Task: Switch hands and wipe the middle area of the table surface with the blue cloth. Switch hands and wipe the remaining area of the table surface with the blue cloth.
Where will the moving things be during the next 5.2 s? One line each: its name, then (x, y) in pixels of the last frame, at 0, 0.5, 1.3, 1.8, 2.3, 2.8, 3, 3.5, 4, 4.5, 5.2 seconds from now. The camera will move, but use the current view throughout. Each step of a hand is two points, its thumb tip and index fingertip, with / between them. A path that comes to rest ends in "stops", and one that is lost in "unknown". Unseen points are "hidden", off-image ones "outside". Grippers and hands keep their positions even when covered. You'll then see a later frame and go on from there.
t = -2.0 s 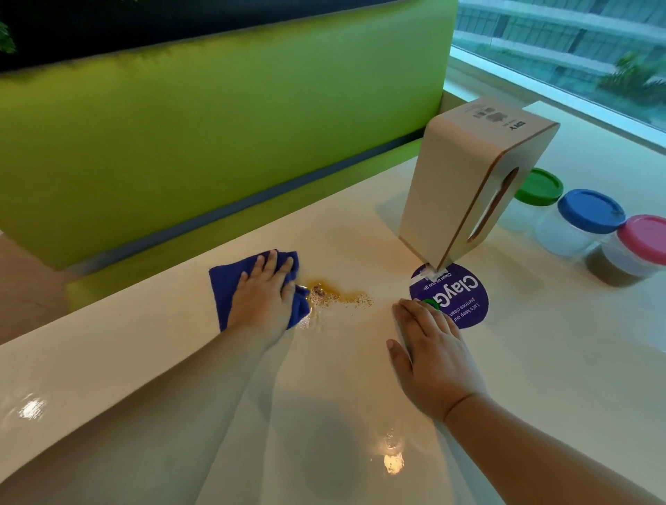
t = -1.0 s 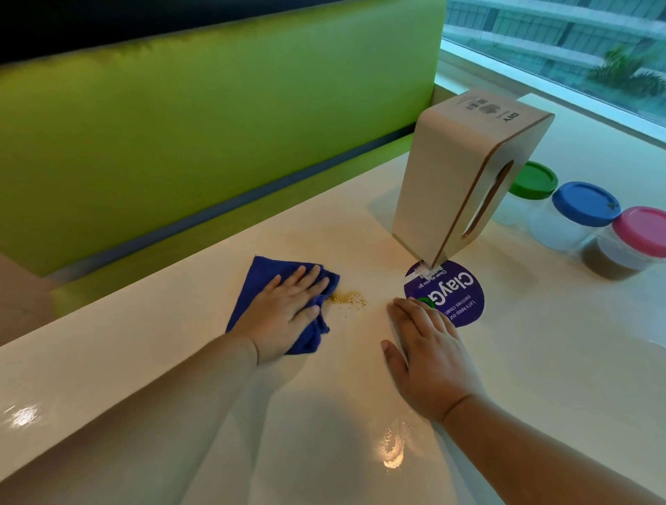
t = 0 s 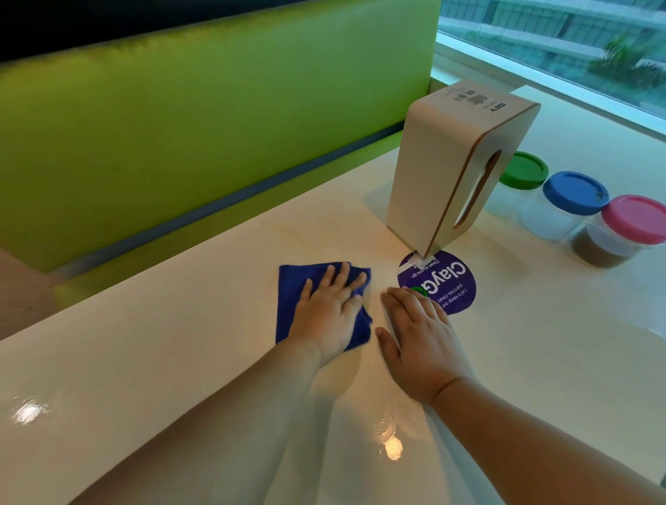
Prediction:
blue cloth: (324, 305) (304, 293) (349, 322) (346, 329) (330, 315) (355, 345) (364, 305) (343, 362) (438, 376) (408, 400) (395, 432)
left hand: (356, 290)/(364, 266) (339, 288)/(343, 255) (391, 315)/(405, 293) (355, 302)/(365, 276) (233, 336)/(239, 305) (218, 334)/(194, 304) (218, 343)/(190, 307) (221, 344)/(191, 308) (221, 343)/(194, 309) (224, 350)/(195, 316) (225, 350)/(199, 317)
right hand: (378, 325)/(386, 290) (379, 324)/(388, 289) (406, 317)/(404, 291) (398, 313)/(393, 290) (303, 314)/(319, 269) (340, 338)/(337, 296) (347, 294)/(358, 257) (317, 361)/(311, 317) (465, 342)/(452, 309) (353, 424)/(345, 366) (345, 459)/(332, 405)

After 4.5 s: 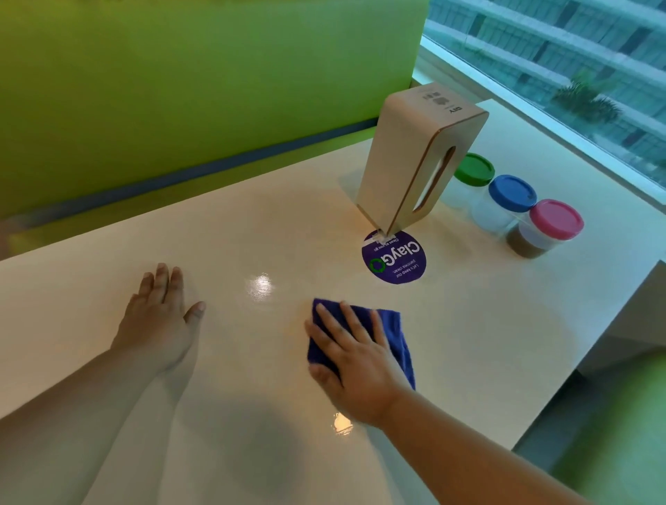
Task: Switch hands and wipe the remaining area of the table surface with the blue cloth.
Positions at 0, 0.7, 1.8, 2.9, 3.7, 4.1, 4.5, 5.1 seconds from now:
blue cloth: (360, 344) (346, 370) (283, 423) (303, 214) (244, 220) (236, 320) (227, 384) (273, 482)
left hand: (200, 298)/(174, 266) (201, 298)/(177, 267) (209, 313)/(190, 283) (182, 254)/(156, 225) (154, 240)/(145, 227) (102, 307)/(105, 283) (100, 387)/(105, 363) (131, 440)/(129, 403)
right hand: (312, 361)/(310, 315) (303, 389)/(296, 347) (242, 464)/(216, 418) (277, 210)/(278, 185) (208, 222)/(205, 195) (204, 344)/(180, 318) (189, 424)/(168, 385) outside/(215, 476)

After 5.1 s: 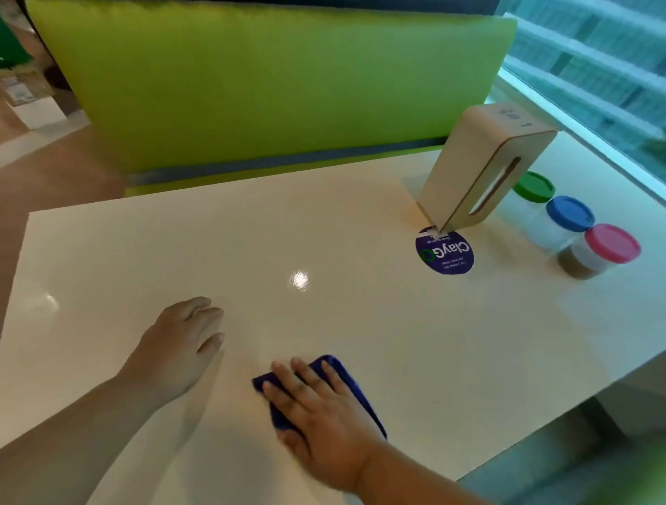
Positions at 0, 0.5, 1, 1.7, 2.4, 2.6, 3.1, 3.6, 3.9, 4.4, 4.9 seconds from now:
blue cloth: (317, 398) (435, 355) (501, 378) (356, 333) (326, 291) (184, 393) (219, 296) (221, 440) (286, 444) (411, 311) (284, 261)
left hand: (220, 335)/(220, 311) (243, 361)/(228, 315) (242, 372)/(221, 326) (113, 414)/(102, 368) (26, 504)/(15, 448) outside outside outside (28, 419)/(31, 383) (93, 346)/(87, 318) (93, 293)/(81, 271)
right hand: (281, 427)/(274, 381) (403, 351)/(412, 315) (476, 366)/(492, 337) (308, 345)/(318, 307) (263, 306)/(276, 274) (76, 473)/(59, 423) (125, 342)/(129, 302) outside/(85, 503) outside/(187, 472) (363, 302)/(384, 279) (233, 261)/(222, 235)

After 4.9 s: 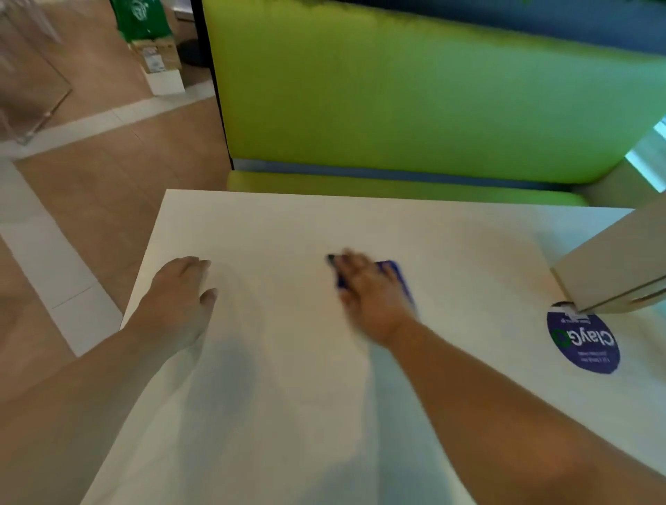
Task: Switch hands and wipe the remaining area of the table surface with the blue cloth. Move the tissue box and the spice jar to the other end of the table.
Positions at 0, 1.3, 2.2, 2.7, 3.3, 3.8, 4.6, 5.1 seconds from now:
blue cloth: (371, 285) (202, 258) (217, 235) stops
white tissue box with wooden lid: (620, 262) (620, 262) (620, 262) (620, 262) (620, 262) (646, 249) (658, 267) outside
left hand: (211, 288)/(203, 261) (171, 248)/(180, 230) (343, 298)/(347, 267) (601, 323)/(598, 298) outside outside outside outside/(640, 306)
right hand: (344, 288)/(338, 256) (195, 219)/(192, 190) (520, 343)/(509, 328) outside outside outside outside outside

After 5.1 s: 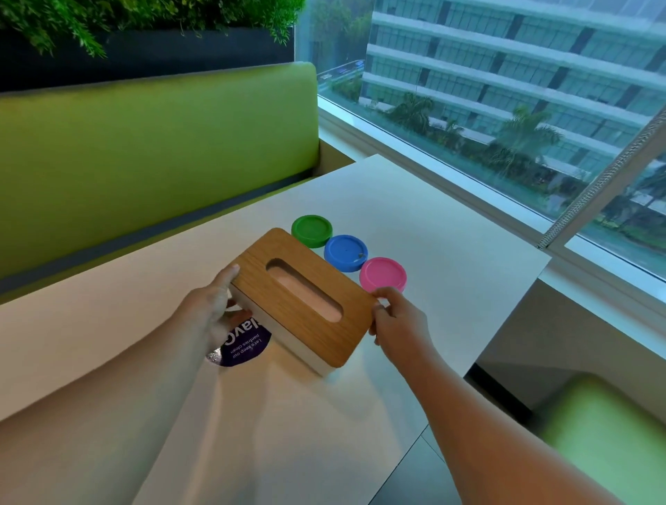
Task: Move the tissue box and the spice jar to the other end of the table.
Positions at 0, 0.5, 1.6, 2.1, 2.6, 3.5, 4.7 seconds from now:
white tissue box with wooden lid: (302, 302) (310, 295) (330, 286) (321, 291) (321, 291) (321, 291) (311, 287)
spice jar with pink lid: (382, 280) (382, 280) (392, 264) stops
clear jar with blue lid: (346, 256) (346, 256) (357, 243) stops
clear jar with green lid: (311, 233) (311, 233) (324, 222) stops
left hand: (244, 267)/(247, 287) (271, 284)/(249, 260) (297, 273)/(264, 255) (228, 290)/(213, 280) outside outside (145, 358)/(159, 340)
right hand: (381, 302)/(368, 296) (384, 299)/(372, 290) (408, 288)/(396, 277) (374, 291)/(367, 283) (244, 401)/(246, 382) outside/(214, 480) (318, 311)/(343, 288)

